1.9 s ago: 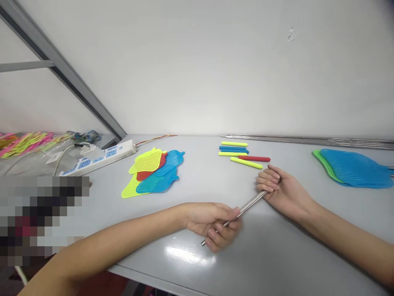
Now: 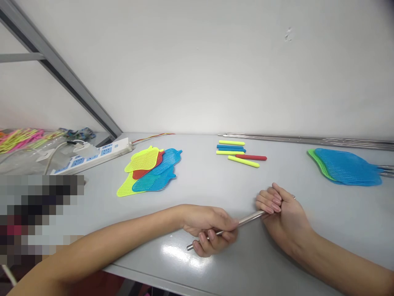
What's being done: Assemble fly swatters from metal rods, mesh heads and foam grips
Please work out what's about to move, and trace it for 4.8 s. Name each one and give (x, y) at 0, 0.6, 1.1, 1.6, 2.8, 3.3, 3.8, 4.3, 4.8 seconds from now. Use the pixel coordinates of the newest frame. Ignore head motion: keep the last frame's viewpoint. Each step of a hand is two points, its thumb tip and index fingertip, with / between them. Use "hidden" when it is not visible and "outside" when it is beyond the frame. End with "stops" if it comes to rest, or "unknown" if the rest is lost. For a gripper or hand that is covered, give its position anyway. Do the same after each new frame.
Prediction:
shiny metal rod: (240, 222) (240, 223) (237, 224) (236, 226) (252, 189) (238, 187) (242, 205) stops
left hand: (238, 222)/(224, 236) (239, 221)/(226, 236) (238, 222)/(239, 248) (237, 221)/(240, 249) (233, 201)/(224, 215) (227, 192)/(212, 197) (231, 203)/(209, 199) stops
right hand: (270, 184)/(281, 201) (270, 187)/(279, 203) (264, 184)/(275, 198) (261, 181)/(271, 197) (279, 146)/(275, 146) (265, 185)/(268, 200) (249, 207)/(249, 218) (245, 206)/(250, 217) (244, 205)/(249, 217)

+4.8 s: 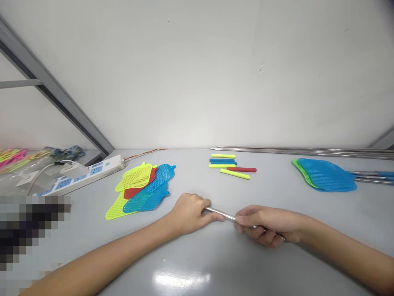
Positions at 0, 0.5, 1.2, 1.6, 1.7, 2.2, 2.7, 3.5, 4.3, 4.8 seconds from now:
left hand: (222, 217)/(204, 215) (224, 217)/(205, 217) (223, 219)/(205, 220) (224, 220)/(205, 222) (224, 220)/(205, 223) (227, 218)/(208, 217) (228, 221)/(206, 220) (228, 221)/(208, 221) (232, 220)/(212, 221) (231, 218)/(211, 213)

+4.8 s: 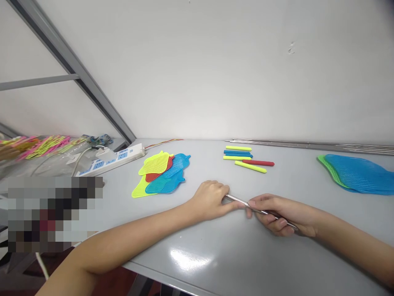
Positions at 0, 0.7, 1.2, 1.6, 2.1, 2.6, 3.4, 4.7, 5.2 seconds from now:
left hand: (244, 207)/(224, 201) (238, 203)/(216, 199) (240, 205)/(219, 204) (239, 205)/(221, 207) (241, 207)/(223, 209) (245, 210)/(222, 205) (241, 203)/(217, 200) (241, 207)/(216, 209) (240, 209)/(220, 214)

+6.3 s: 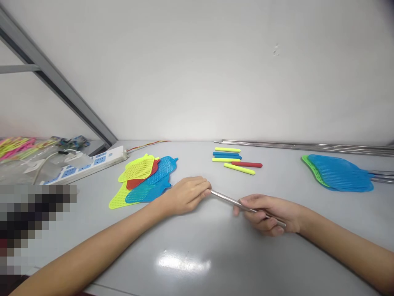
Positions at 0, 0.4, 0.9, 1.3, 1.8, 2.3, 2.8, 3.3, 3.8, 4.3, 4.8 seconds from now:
shiny metal rod: (246, 207) (251, 216) (254, 223) (255, 226) (254, 226) (252, 214) (253, 212) (253, 212) (251, 218) (249, 215) (245, 203)
left hand: (210, 193)/(207, 197) (216, 205)/(211, 206) (218, 215)/(211, 215) (219, 220)/(213, 221) (223, 219)/(214, 219) (219, 205)/(220, 208) (217, 198)/(212, 207) (218, 200)/(211, 209) (216, 204)/(210, 214) (216, 196)/(209, 208) (208, 180)/(216, 186)
right hand: (242, 203)/(237, 216) (244, 211)/(245, 225) (244, 219)/(248, 233) (243, 222)/(247, 237) (240, 221)/(245, 235) (244, 209)/(251, 224) (246, 205)/(251, 221) (247, 206)/(251, 222) (242, 214)/(248, 228) (241, 208)/(243, 223) (244, 198)/(237, 208)

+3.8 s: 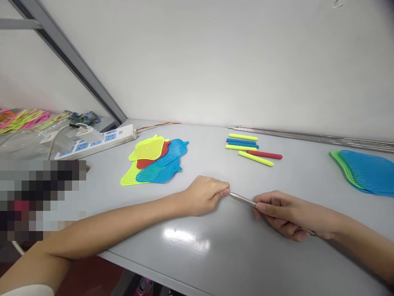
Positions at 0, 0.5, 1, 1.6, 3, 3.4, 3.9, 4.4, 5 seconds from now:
shiny metal rod: (268, 210) (266, 207) (262, 194) (267, 186) (273, 181) (279, 181) (279, 182) (282, 180) (305, 175)
yellow mesh swatter head: (148, 148) (148, 148) (148, 148) (148, 148) (150, 146) (150, 145) (160, 131) (225, 199) (224, 198)
left hand: (229, 192)/(221, 201) (229, 183)/(221, 195) (223, 166)/(229, 173) (226, 166)/(233, 165) (167, 147)/(152, 135) (162, 142)/(151, 130) (176, 137)/(165, 118) (230, 218)/(241, 188) (229, 221)/(238, 183)
right hand: (258, 205)/(264, 220) (257, 199)/(258, 214) (261, 188)/(253, 199) (265, 177)/(255, 181) (273, 173)/(260, 171) (280, 173)/(267, 171) (278, 174)/(267, 173) (283, 176)/(277, 167) (294, 177)/(287, 162)

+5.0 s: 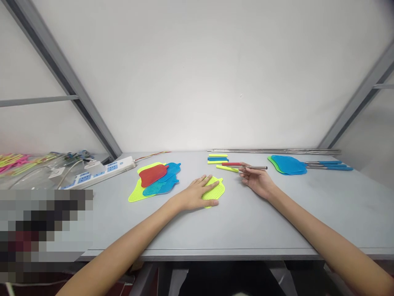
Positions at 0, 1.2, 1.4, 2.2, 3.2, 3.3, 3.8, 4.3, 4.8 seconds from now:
shiny metal rod: (251, 168) (254, 163) (253, 165) (270, 165) (252, 169) (251, 169) (250, 173) stops
yellow foam grip: (227, 169) (236, 172) (237, 172) (238, 169) (234, 163) stops
right hand: (246, 170)/(242, 163) (254, 161)/(250, 161) (254, 161)/(248, 163) (268, 159)/(265, 163) (253, 165)/(247, 165) (253, 165)/(246, 165) (253, 163)/(246, 169) (256, 161)/(249, 170) (256, 161)/(251, 168)

